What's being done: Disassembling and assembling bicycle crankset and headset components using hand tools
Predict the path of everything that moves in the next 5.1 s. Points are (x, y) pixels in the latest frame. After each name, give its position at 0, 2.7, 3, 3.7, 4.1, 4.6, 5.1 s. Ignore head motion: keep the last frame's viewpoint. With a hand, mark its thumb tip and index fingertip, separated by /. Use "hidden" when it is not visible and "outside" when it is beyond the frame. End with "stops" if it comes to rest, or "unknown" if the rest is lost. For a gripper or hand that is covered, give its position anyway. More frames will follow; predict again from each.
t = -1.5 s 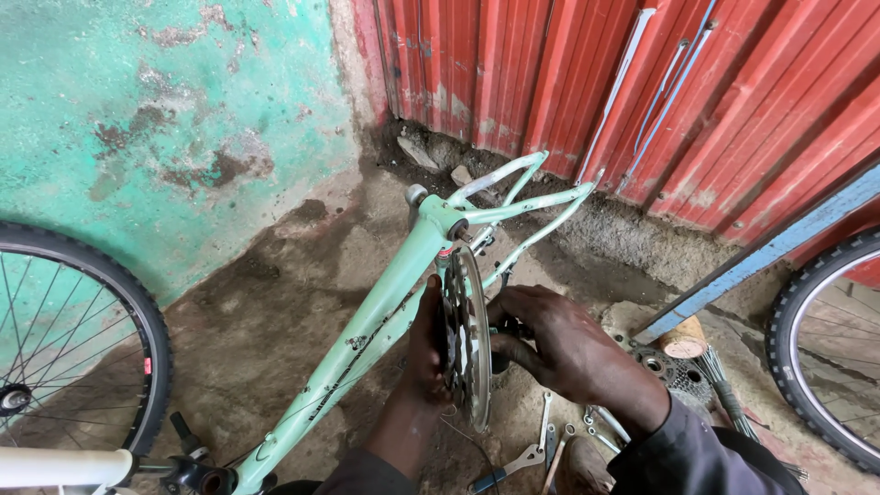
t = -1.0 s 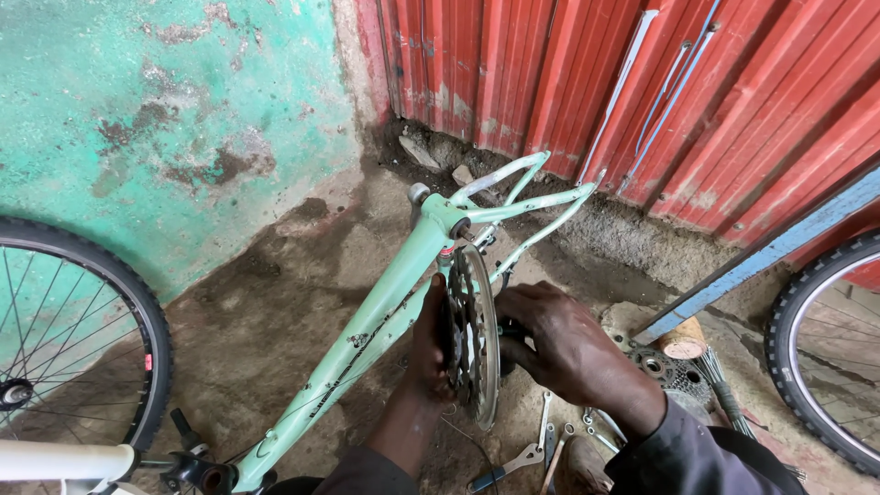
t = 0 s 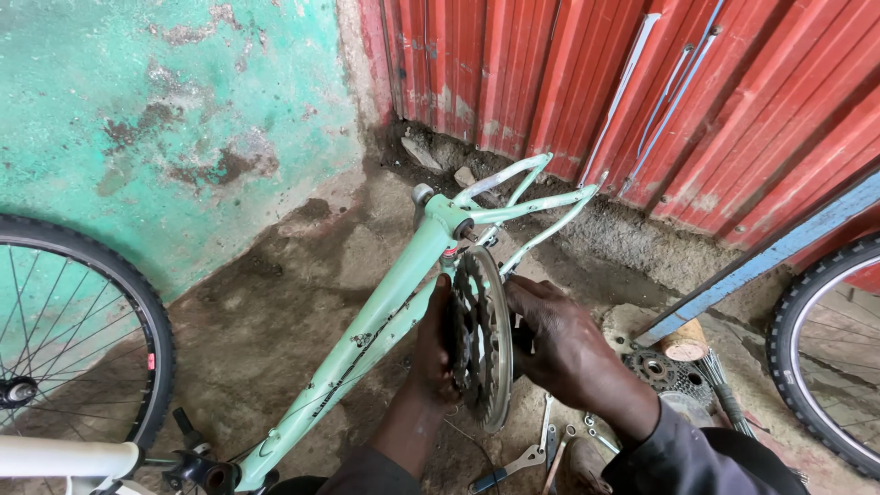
chainring crankset with silver arm: (483, 337) hidden hidden (321, 344) (323, 355) (357, 375) (469, 378)
crank puller tool with black handle: (523, 334) (592, 331) (528, 280) (648, 250) (630, 272) (546, 277) (573, 268)
right hand: (505, 349)/(488, 299) (603, 289)/(594, 296) (576, 265)/(565, 293) (597, 266)/(580, 278) (587, 276)/(565, 291) (557, 291)/(536, 311) (606, 258)/(584, 279)

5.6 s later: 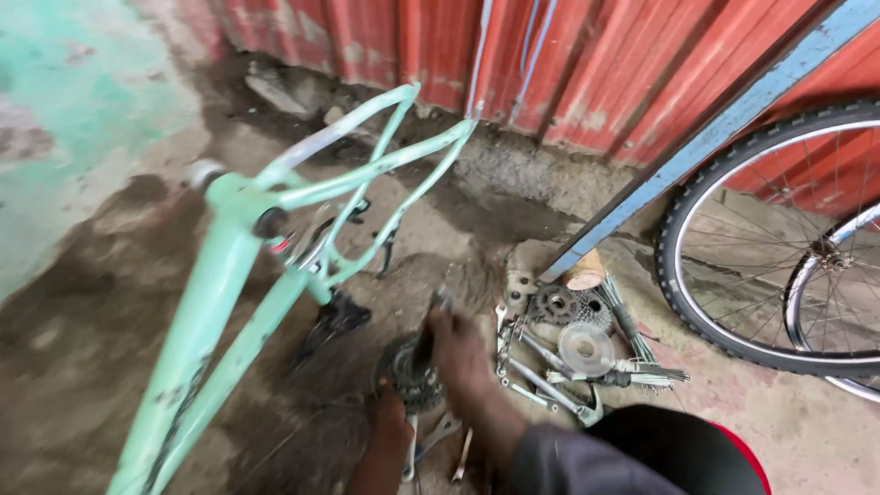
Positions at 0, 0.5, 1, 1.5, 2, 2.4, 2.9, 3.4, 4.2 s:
chainring crankset with silver arm: (410, 371) (489, 340) (484, 328) stops
crank puller tool with black handle: (430, 330) (484, 244) (499, 241) (414, 215) (377, 216) (371, 178) (471, 247) (480, 238) (425, 172)
mint green bicycle frame with white fork: (199, 309) (199, 309) (199, 309) (199, 309) (227, 324) (187, 292) (212, 294) (249, 271) (218, 258)
left hand: (381, 376)/(383, 384) (485, 367)/(493, 368) (444, 361)/(457, 366) (184, 319)/(203, 330) (233, 374)/(231, 389) (211, 323)/(195, 325) (180, 291)/(199, 292) (216, 263)/(228, 262) (190, 274)/(216, 284)
right hand: (436, 305)/(422, 328) (483, 240)/(477, 271) (484, 207)/(485, 231) (419, 148)/(403, 183) (334, 164)/(353, 192) (334, 138)/(350, 172) (438, 182)/(437, 214) (465, 181)/(454, 207) (389, 178)/(409, 170)

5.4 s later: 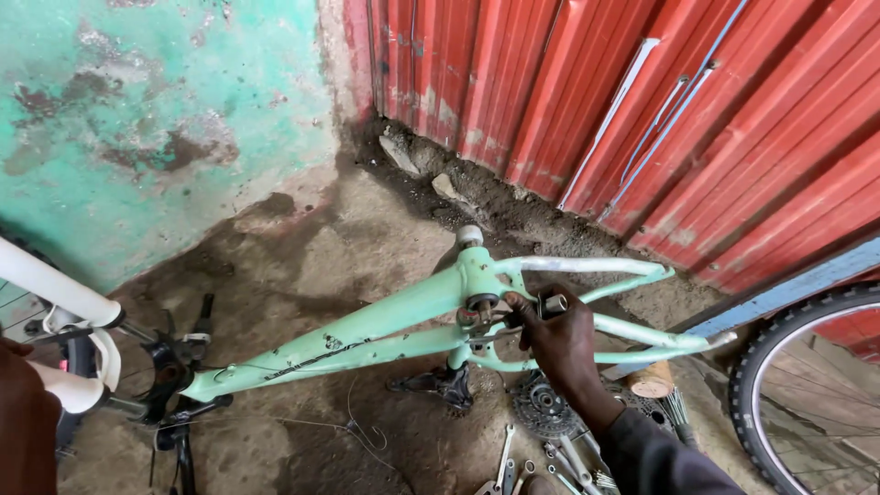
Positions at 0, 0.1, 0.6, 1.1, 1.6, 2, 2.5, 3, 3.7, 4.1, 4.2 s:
crank puller tool with black handle: (546, 309) (551, 313) (636, 375) (577, 315) (509, 247) (417, 351) (475, 367) (461, 325) (432, 328) (425, 332) (424, 331)
mint green bicycle frame with white fork: (378, 319) (380, 318) (423, 330) (463, 224) (387, 190) (340, 280) (323, 292) (322, 273) stops
left hand: (23, 332)/(25, 324) (23, 335)/(26, 321) (109, 252)/(109, 254) (234, 104)/(228, 114) (318, 202)/(347, 229) (345, 340)/(441, 350) (285, 351)/(361, 411) (352, 319)/(344, 303) (386, 325)/(370, 294) stops
right hand: (512, 301)/(529, 296) (513, 310)/(533, 308) (593, 350)/(598, 348) unknown

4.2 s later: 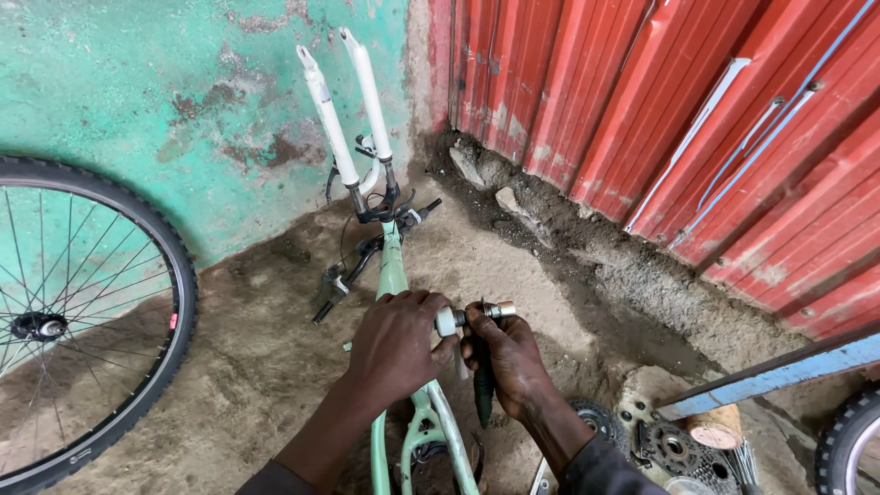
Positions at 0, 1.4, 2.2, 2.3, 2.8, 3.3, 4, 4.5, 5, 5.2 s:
crank puller tool with black handle: (481, 352) (488, 355) (487, 352) (486, 351) (486, 352) (485, 354) (494, 345) (491, 343) (497, 329) (496, 331)
mint green bicycle frame with white fork: (392, 282) (390, 292) (389, 292) (387, 292) (385, 293) (386, 290) (378, 282) (378, 289) stops
left hand: (446, 337)/(437, 306) (460, 330)/(449, 315) (454, 332)/(447, 308) (458, 331)/(447, 309) (464, 329)/(448, 308) (456, 325)/(446, 311) (443, 307)/(442, 290) (457, 327)/(453, 306) (456, 319)/(456, 303) (455, 315)/(457, 299)
right hand: (469, 315)/(464, 327) (510, 297)/(475, 309) (504, 293)/(480, 310) (504, 293)/(478, 310) (504, 291)/(471, 309) (484, 329)/(478, 336) (503, 301)/(480, 307) (481, 310)/(473, 305) (480, 324)/(483, 298) (492, 310)/(486, 287)

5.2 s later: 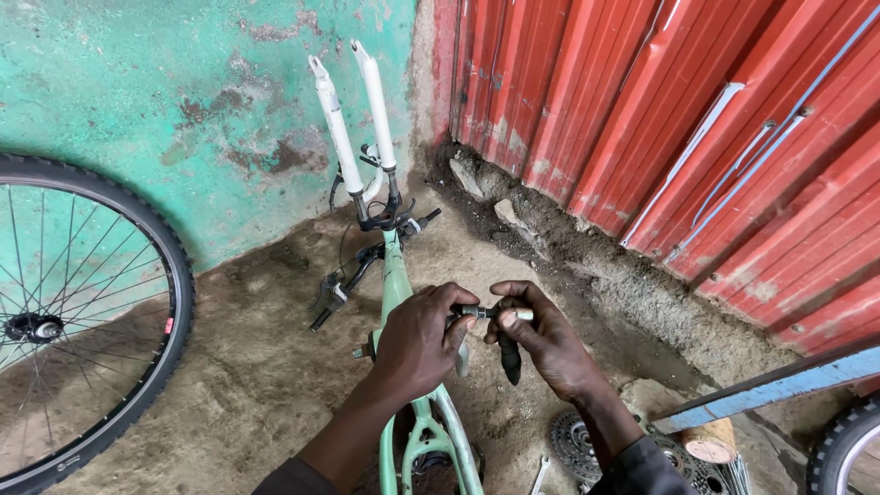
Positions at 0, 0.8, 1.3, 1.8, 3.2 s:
crank puller tool with black handle: (505, 336) (488, 322) (476, 320) (478, 336) (477, 321)
left hand: (465, 319)/(466, 304) (476, 308)/(477, 278) (486, 308)/(482, 297) (487, 309)/(484, 302) (493, 313)/(487, 308)
right hand: (501, 315)/(495, 293) (490, 321)/(477, 300) (557, 291)/(517, 323) (528, 320)/(533, 304) (535, 306)/(516, 330)

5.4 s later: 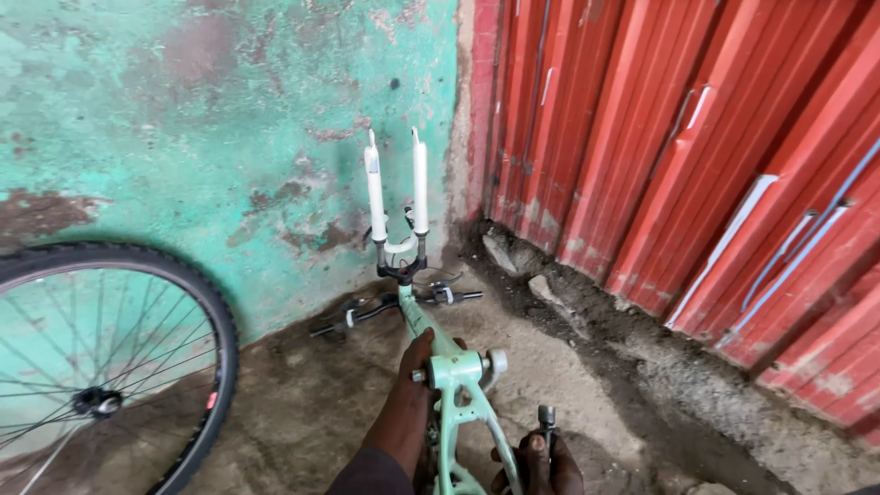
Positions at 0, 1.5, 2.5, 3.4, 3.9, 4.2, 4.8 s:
crank puller tool with black handle: (546, 440) (496, 412) (480, 401) (481, 404) (484, 405) (476, 401) (479, 409)
left hand: (427, 331)/(439, 330) (490, 375)/(511, 378) (472, 359)/(488, 360) (475, 359)/(491, 362) (478, 359)/(494, 367) (470, 359)/(484, 361) (468, 359)/(489, 367)
right hand: (536, 443)/(526, 442) (546, 387)/(528, 396) (510, 398)/(524, 386) (511, 403)/(523, 374) (508, 396)/(510, 378) (514, 390)/(513, 389) (500, 402)/(508, 385)

